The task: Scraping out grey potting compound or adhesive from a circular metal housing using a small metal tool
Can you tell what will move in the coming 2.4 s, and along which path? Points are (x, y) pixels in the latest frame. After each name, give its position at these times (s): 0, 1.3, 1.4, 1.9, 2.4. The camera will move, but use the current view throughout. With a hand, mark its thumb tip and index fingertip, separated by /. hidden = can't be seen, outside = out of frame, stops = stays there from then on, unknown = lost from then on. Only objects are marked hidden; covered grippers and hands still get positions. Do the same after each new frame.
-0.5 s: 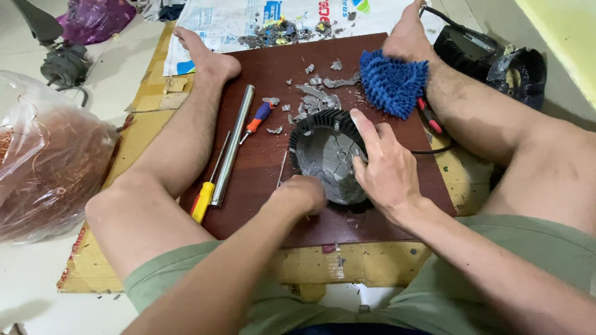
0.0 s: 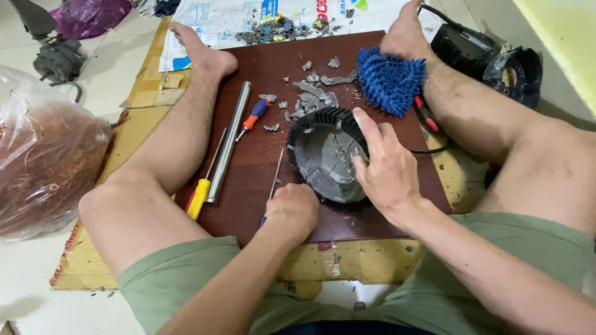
round black finned metal housing: (332, 157) (351, 167) (353, 167) (353, 162) (345, 164)
wooden-handled scraping tool: hidden (311, 260) (303, 255) (262, 227) hidden
left hand: (301, 198)/(297, 206) (348, 215)/(350, 225) (344, 205)/(347, 215) (306, 183)/(307, 189) (312, 209)/(312, 214)
right hand: (359, 159)/(356, 110) (388, 175)/(396, 128) (389, 175)/(397, 127) (387, 169)/(398, 122) (379, 170)/(384, 121)

